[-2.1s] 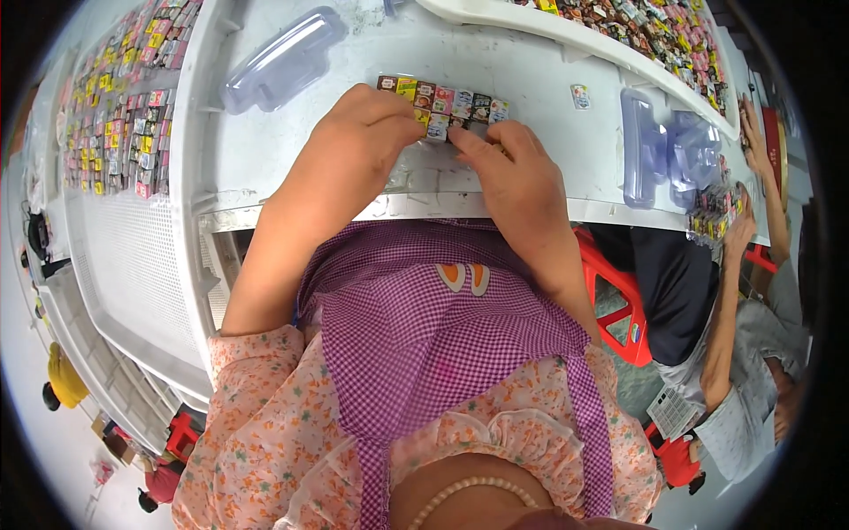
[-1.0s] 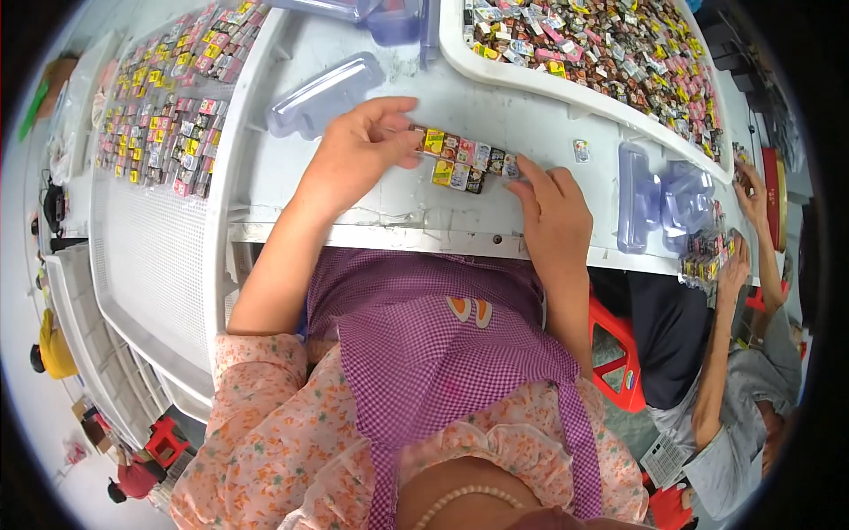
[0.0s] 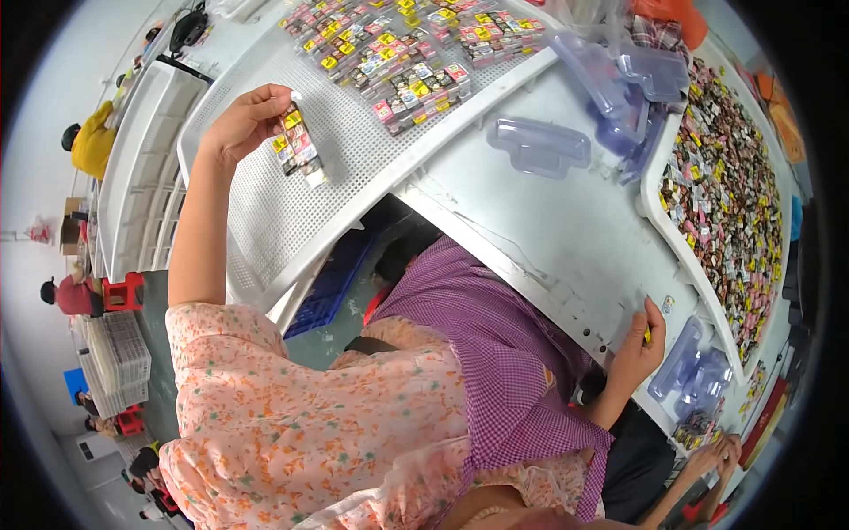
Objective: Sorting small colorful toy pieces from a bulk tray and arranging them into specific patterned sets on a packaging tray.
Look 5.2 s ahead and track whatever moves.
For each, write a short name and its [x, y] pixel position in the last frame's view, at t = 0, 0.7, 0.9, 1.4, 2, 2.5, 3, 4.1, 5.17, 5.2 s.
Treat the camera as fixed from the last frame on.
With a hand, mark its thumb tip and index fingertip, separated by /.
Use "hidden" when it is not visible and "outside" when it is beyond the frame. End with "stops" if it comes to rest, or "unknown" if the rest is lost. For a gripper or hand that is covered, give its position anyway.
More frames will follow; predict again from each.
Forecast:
clear blister tray filled with colorful toy cartons: [297, 142] [346, 181] stops
clear plastic blister tray: [539, 144] [539, 144] [539, 144] [551, 151] [586, 281] [566, 297] [557, 238] hidden [533, 154] [533, 154]
clear plastic blister tray: hidden hidden hidden hidden hidden [569, 301] [561, 254] hidden hidden hidden
yellow toy carton: [647, 337] [652, 338] [650, 342] [638, 336] [615, 306] [634, 315] [652, 323] [656, 336] [668, 311] [666, 303]
left hand: [282, 94]/[289, 94] [356, 146]/[354, 142] [354, 129]/[356, 125] [525, 149]/[549, 128] [569, 265]/[583, 243] [569, 278]/[576, 260] [566, 227]/[567, 208] [658, 180]/[683, 184] [619, 282]/[624, 282] [614, 287]/[619, 285]
right hand: [639, 313]/[644, 301] [642, 316]/[647, 305] [642, 318]/[648, 306] [630, 312]/[635, 301] [605, 287]/[620, 274] [607, 280]/[618, 285] [645, 297]/[647, 305] [660, 313]/[655, 314] [663, 296]/[667, 285] [661, 289]/[664, 279]

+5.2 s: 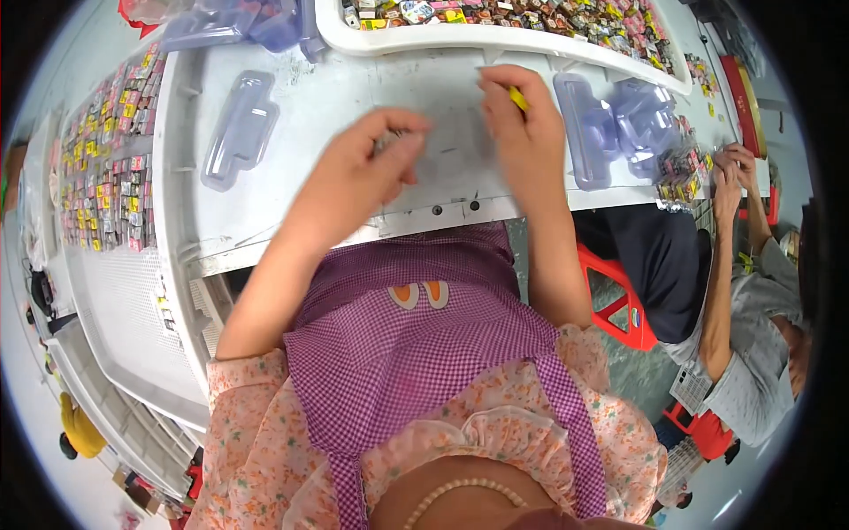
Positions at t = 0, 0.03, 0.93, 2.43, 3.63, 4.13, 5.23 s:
clear plastic blister tray: hidden hidden [416, 132] [405, 118] [410, 122] [408, 122] [383, 118]
yellow toy carton: [517, 98] [505, 93] [460, 85] [397, 110] [407, 107] stops
left hand: [413, 135]/[428, 126] [415, 144]/[427, 132] [386, 116]/[387, 99] [378, 115]/[385, 99] [368, 111]/[374, 94] [359, 99]/[361, 72] [351, 110]/[351, 92]
right hand: [493, 91]/[488, 76] [483, 88]/[477, 75] [440, 86]/[437, 76] [429, 115]/[429, 84] [448, 153]/[444, 131] [438, 147]/[438, 122] [404, 108]/[404, 95]

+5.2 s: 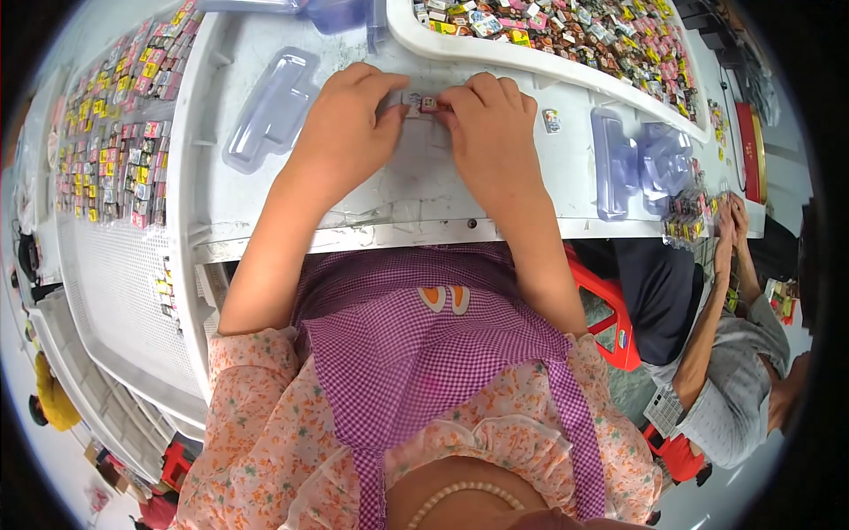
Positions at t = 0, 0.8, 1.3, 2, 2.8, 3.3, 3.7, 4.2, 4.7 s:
clear plastic blister tray: [424, 122] hidden hidden [465, 115] [468, 109] [476, 106] stops
yellow toy carton: [478, 123] [478, 123] [478, 123] [478, 123] [476, 101] stops
dark brown toy carton: [455, 114] [455, 114] [455, 114] [455, 114] [448, 101] [443, 93] hidden hidden hidden
black toy carton: hidden hidden hidden [505, 111] [494, 102] [493, 100] [488, 100] [487, 94] [485, 101]
black toy carton: hidden hidden hidden [514, 174] hidden hidden [495, 104] stops
left hand: [394, 108]/[396, 90] [386, 109]/[394, 89] [371, 109]/[378, 93] [420, 132]/[432, 106] [438, 113]/[449, 101] [447, 121]/[461, 108] [451, 115]/[453, 106] [456, 116]/[450, 109] [458, 113]/[449, 106]
right hand: [446, 115]/[449, 102] [410, 107]/[424, 90] [400, 100]/[418, 83] [499, 183]/[513, 161] [475, 148]/[471, 115] [501, 115]/[506, 98] [494, 106]/[504, 102] [487, 110]/[502, 106] [497, 102]/[509, 106]

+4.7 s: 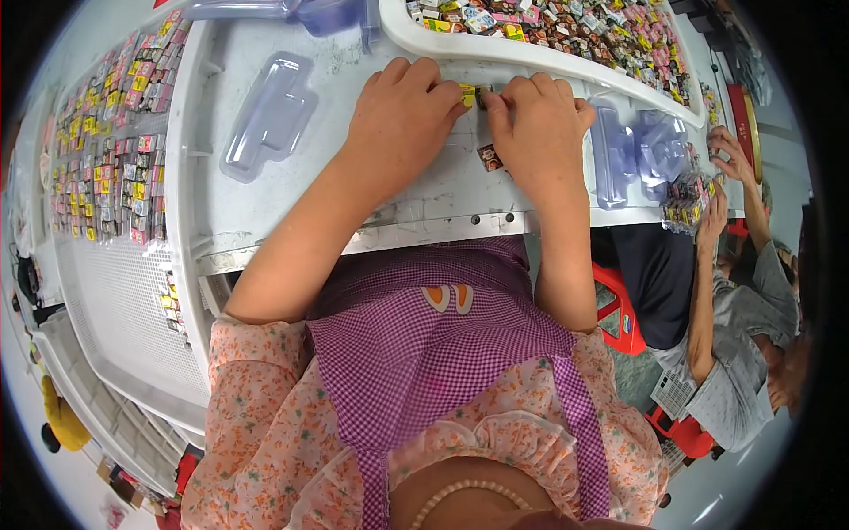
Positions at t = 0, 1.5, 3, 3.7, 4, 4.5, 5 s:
clear plastic blister tray: [474, 106] [477, 108] [479, 103] [458, 102] [448, 98] [447, 99] [436, 96]
yellow toy carton: [468, 95] hidden hidden [457, 98] [457, 98] [452, 95] [446, 94]
dark brown toy carton: hidden hidden hidden [452, 103] [452, 103] [443, 92] [435, 89]
pink toy carton: [436, 93] [436, 93] [436, 93] [436, 93] [436, 93] [413, 83] hidden
left hand: [456, 110]/[447, 103] [459, 117]/[464, 99] [481, 146]/[478, 103] [450, 122]/[466, 60] [306, 98]/[396, 33] [317, 68]/outside [339, 103]/[415, 23]
right hand: [494, 97]/[506, 100] [526, 107]/[534, 98] [500, 115]/[491, 90] [478, 144]/[490, 88] [472, 140]/[488, 84] [470, 126]/[479, 80] [447, 114]/[446, 85]

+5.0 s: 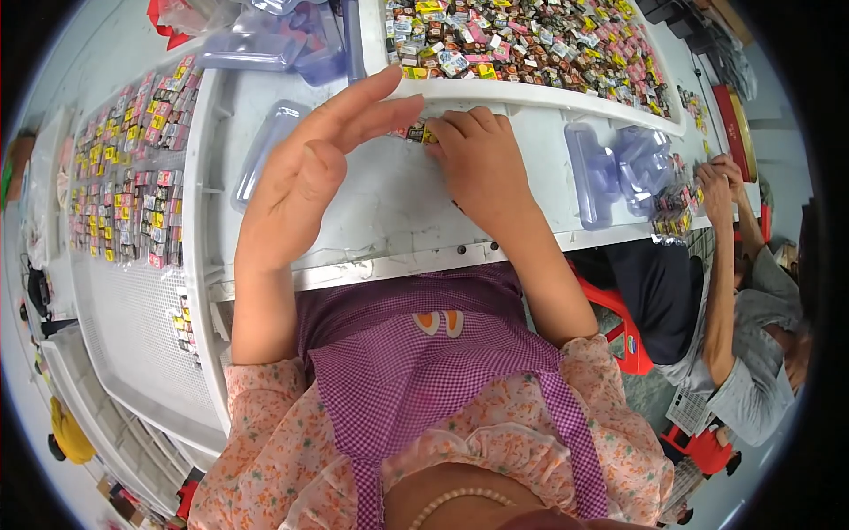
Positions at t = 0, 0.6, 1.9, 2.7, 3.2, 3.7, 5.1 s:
yellow toy carton: hidden hidden hidden [381, 15] [430, 126] hidden [392, 147]
pink toy carton: hidden hidden hidden [492, 116] [465, 135] [443, 151] [441, 149]
left hand: [319, 153]/[387, 75] [323, 158]/[383, 89] [448, 36]/[464, 20] outside [412, 139]/[417, 128] [406, 151]/[404, 149] [383, 158]/[390, 132]
right hand: [433, 152]/[431, 125] [434, 143]/[425, 125] [481, 57]/[496, 45] [503, 110]/[489, 96] [445, 140]/[440, 127] [450, 162]/[453, 146] [473, 206]/[472, 187]

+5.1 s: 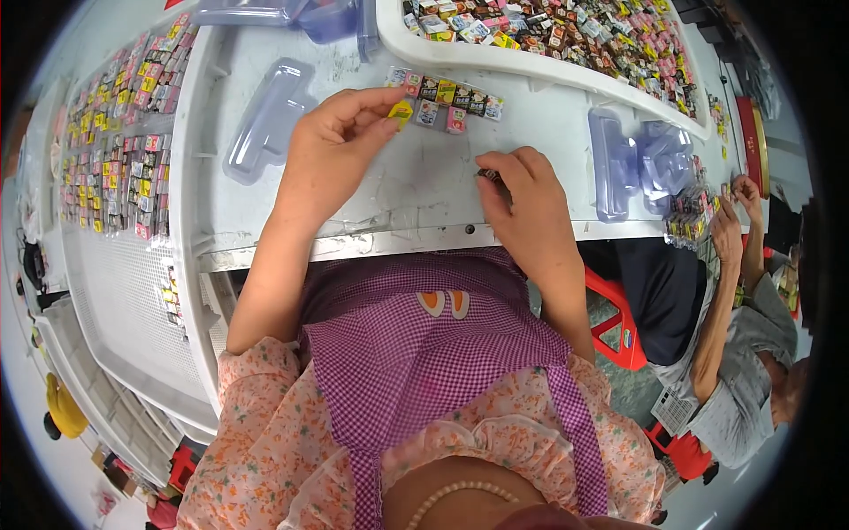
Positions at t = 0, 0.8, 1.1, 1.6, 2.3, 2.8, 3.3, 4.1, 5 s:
yellow toy carton: [401, 113] [449, 138] [442, 153] [448, 110] [441, 116] hidden hidden [447, 111] [439, 119]
left hand: [391, 124]/[400, 97] [439, 144]/[449, 112] [427, 154]/[439, 119] [403, 130]/[420, 87] [407, 136]/[422, 105] [414, 153]/[433, 107] [418, 153]/[431, 116] [422, 154]/[429, 119] [398, 115]/[408, 82]
right hand: [485, 183]/[485, 163] [464, 159]/[469, 124] [448, 172]/[448, 139] [452, 127]/[453, 97] [441, 143]/[442, 104] [426, 172]/[448, 100] [450, 137]/[448, 108] [452, 124]/[455, 88] [461, 134]/[450, 103]

